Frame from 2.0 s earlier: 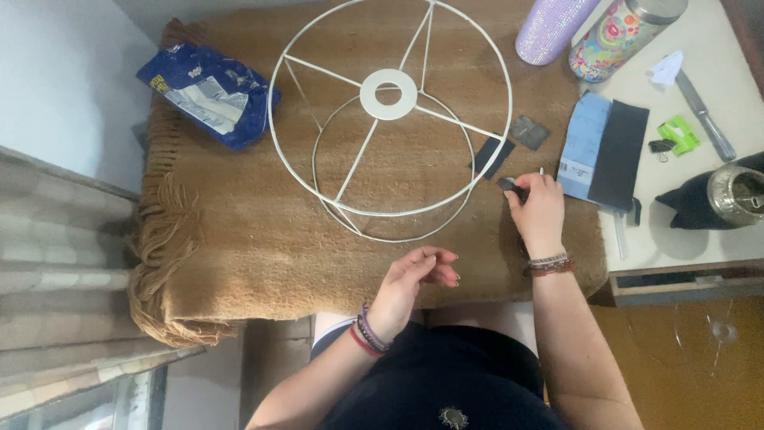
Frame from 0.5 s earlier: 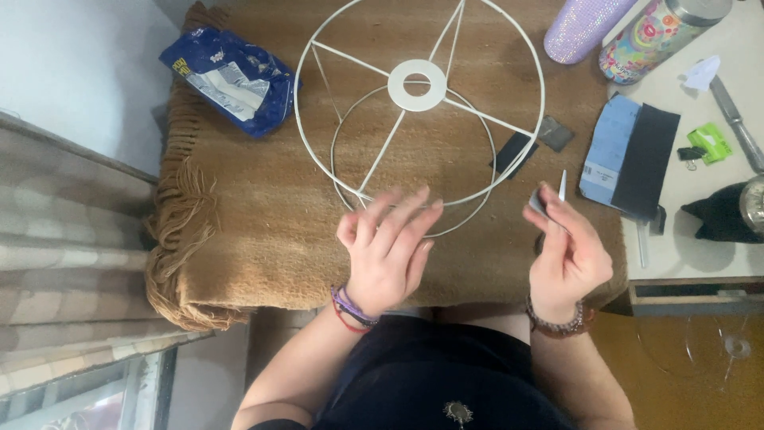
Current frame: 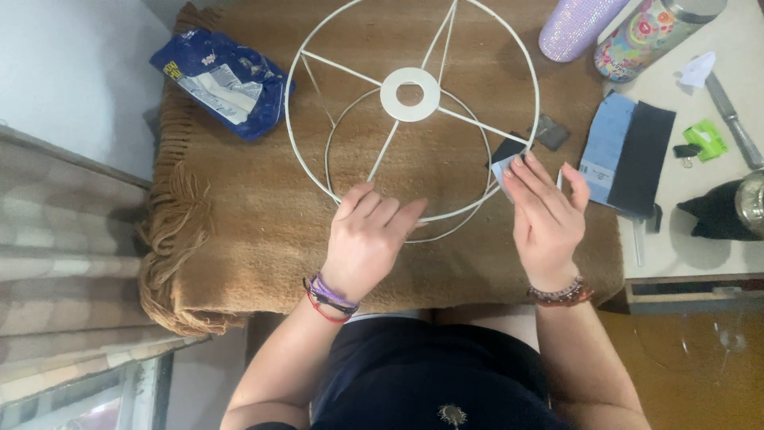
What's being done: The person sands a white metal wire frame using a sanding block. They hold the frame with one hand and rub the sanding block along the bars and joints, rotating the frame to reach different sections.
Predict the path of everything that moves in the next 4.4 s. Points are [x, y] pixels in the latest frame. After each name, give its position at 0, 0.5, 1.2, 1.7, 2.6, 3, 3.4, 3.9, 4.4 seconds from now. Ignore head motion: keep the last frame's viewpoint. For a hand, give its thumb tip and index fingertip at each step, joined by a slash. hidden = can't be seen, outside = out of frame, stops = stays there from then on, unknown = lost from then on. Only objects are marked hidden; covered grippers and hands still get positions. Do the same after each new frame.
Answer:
white wire lampshade frame: [411, 105] [410, 106] [408, 103] [406, 103] [410, 105] [409, 104] [408, 104] [412, 135] [443, 140]
small blue-backed sandpaper piece: [507, 168] [491, 173] [454, 206] [451, 199] [485, 182] [444, 203] [501, 172] [500, 171] [444, 157]
left hand: [424, 214]/[421, 206] [422, 212]/[419, 207] [420, 210]/[417, 208] [418, 210]/[416, 206] [416, 209]/[419, 206] [418, 209]/[418, 206] [418, 207]/[417, 204] [399, 221]/[402, 194] [402, 233]/[403, 222]
right hand: [514, 184]/[502, 175] [503, 188]/[489, 178] [461, 216]/[446, 212] [462, 218]/[444, 211] [497, 186]/[479, 179] [454, 222]/[436, 216] [504, 185]/[494, 176] [509, 192]/[493, 178] [451, 171]/[441, 173]

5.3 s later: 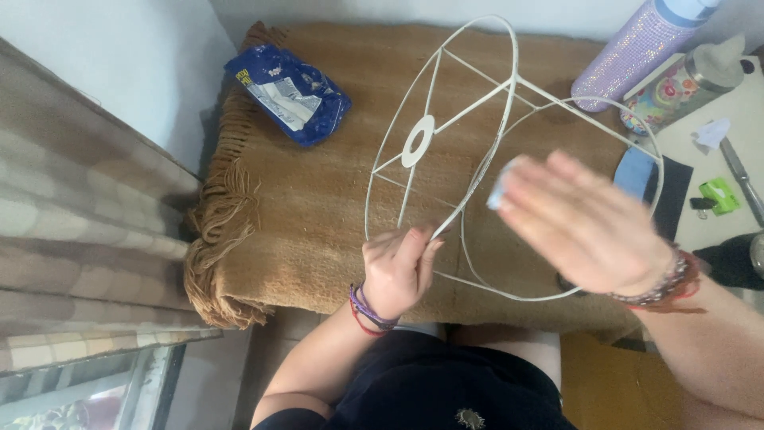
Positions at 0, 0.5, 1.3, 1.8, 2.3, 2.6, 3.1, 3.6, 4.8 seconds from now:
white wire lampshade frame: [489, 161] [496, 162] [478, 115] [431, 127] [433, 129] [435, 132] [451, 144] [468, 163] [452, 146]
small blue-backed sandpaper piece: [501, 188] [456, 229] [540, 159] [497, 194] [505, 196] [510, 196] [520, 233] [515, 264] [587, 225]
left hand: [438, 241]/[432, 236] [450, 247]/[442, 249] [471, 212]/[463, 203] [453, 229]/[449, 222] [450, 231]/[446, 231] [451, 236]/[449, 236] [471, 258]/[452, 267] [483, 287]/[475, 286] [458, 248]/[452, 240]
right hand: [511, 214]/[499, 203] [474, 267]/[452, 244] [536, 181]/[518, 172] [504, 206]/[492, 195] [515, 210]/[498, 200] [517, 211]/[501, 202] [542, 243]/[518, 228] [536, 282]/[515, 272] [596, 243]/[595, 225]

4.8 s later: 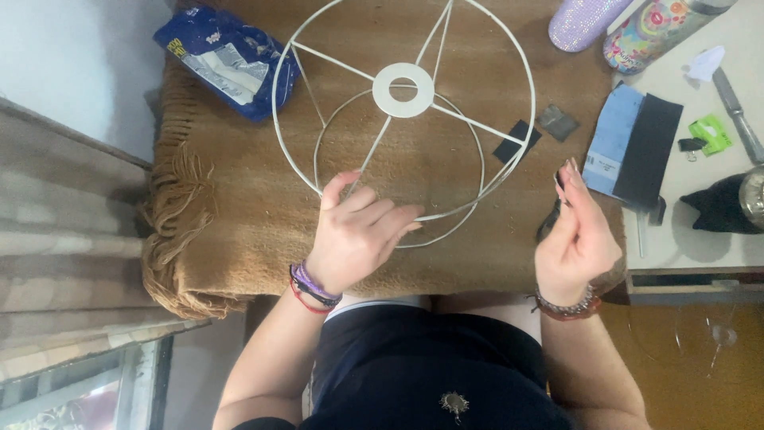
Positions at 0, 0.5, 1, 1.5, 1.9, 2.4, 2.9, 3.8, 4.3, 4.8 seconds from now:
white wire lampshade frame: [403, 105] [401, 106] [403, 107] [405, 107] [402, 102] [386, 95] stops
small blue-backed sandpaper piece: [560, 182] [470, 201] [464, 211] [472, 200] [529, 144] [427, 206] [442, 193] [491, 145] [520, 151] [434, 196]
left hand: [420, 221]/[415, 213] [441, 230]/[437, 225] [436, 226]/[439, 225] [439, 227]/[435, 227] [434, 224]/[427, 222] [410, 212]/[407, 214] [410, 208]/[409, 212] [412, 210]/[411, 211] stops
right hand: [571, 202]/[568, 181] [479, 218]/[462, 211] [471, 235]/[454, 222] [483, 220]/[462, 214] [540, 163]/[523, 157] [432, 220]/[418, 216] [453, 215]/[433, 204] [497, 162]/[484, 155] [540, 173]/[521, 158] [446, 214]/[426, 211]

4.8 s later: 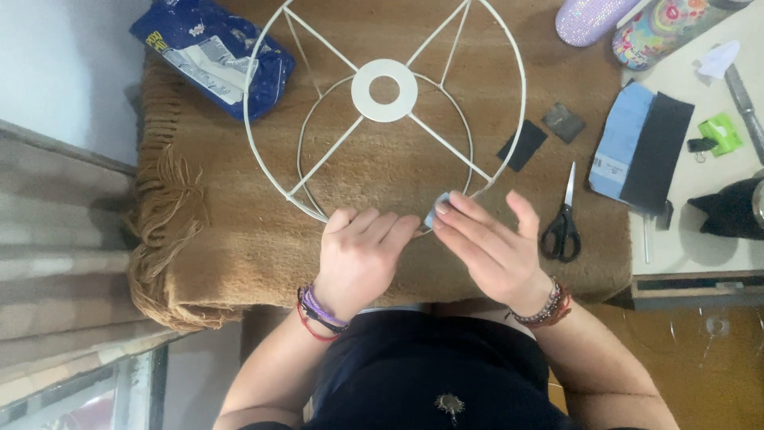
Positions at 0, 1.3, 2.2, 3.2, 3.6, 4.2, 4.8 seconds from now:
white wire lampshade frame: [384, 103] [382, 105] [546, 113] [548, 158] [549, 161] [555, 164] [558, 165]
small blue-backed sandpaper piece: [438, 211] [462, 192] outside [380, 192] [430, 136] [450, 93] [407, 165]
left hand: [418, 230]/[412, 228] [420, 225]/[406, 233] [423, 189]/[447, 179] [400, 213]/[415, 218] [410, 206]/[422, 213] [405, 217]/[421, 225] [405, 226]/[419, 227]
right hand: [451, 230]/[430, 228] [480, 197]/[459, 193] outside [392, 214]/[369, 212] [410, 207]/[388, 205] [457, 132]/[439, 106] [418, 195]/[397, 181]

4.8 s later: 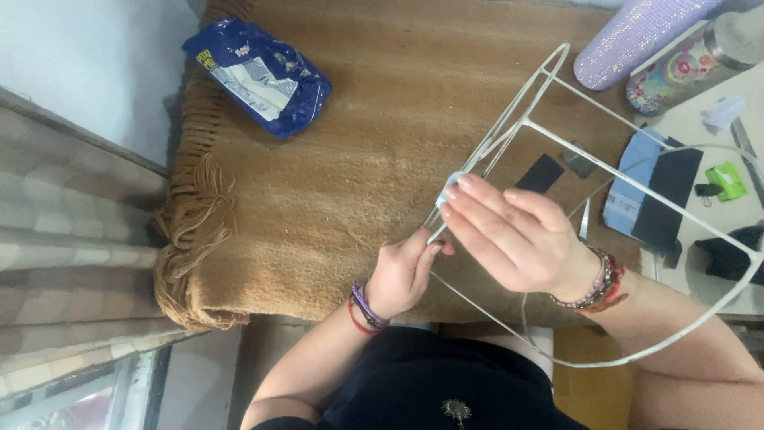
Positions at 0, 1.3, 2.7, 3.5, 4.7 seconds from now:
white wire lampshade frame: [585, 201] [587, 195] [550, 170] [411, 76] [489, 128]
small blue-backed sandpaper piece: [450, 191] [483, 144] [431, 131] [624, 205] [547, 226]
left hand: [435, 247]/[446, 249] [443, 236]/[454, 238] [413, 212]/[429, 221] [401, 144]/[399, 126] [502, 251]/[471, 256]
right hand: [459, 219]/[440, 206] [483, 175]/[472, 166] [435, 145]/[419, 139] [637, 220]/[645, 200] [559, 238]/[554, 211]

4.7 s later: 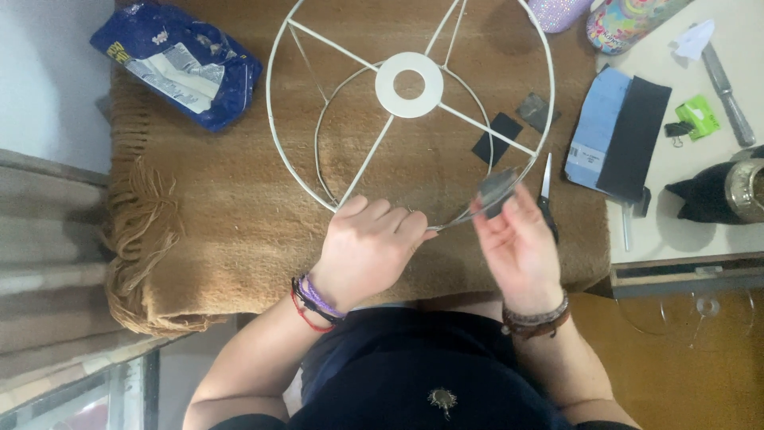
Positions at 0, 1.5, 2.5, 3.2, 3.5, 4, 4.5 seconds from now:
white wire lampshade frame: [408, 94] [385, 105] [385, 109] [391, 105] stops
small blue-backed sandpaper piece: [497, 191] [469, 191] [498, 201] [499, 178] [474, 196] [472, 205] [436, 227]
left hand: [438, 227]/[410, 235] [434, 228]/[434, 234] [405, 255]/[389, 210] [423, 237]/[421, 187] [408, 218]/[407, 177] [393, 218]/[410, 173] [390, 224]/[408, 171]
right hand: [509, 203]/[503, 175] [484, 204]/[480, 171] [523, 230]/[508, 207] [510, 200]/[497, 186] [486, 212]/[472, 205] [490, 213]/[471, 209] [464, 236]/[440, 230]

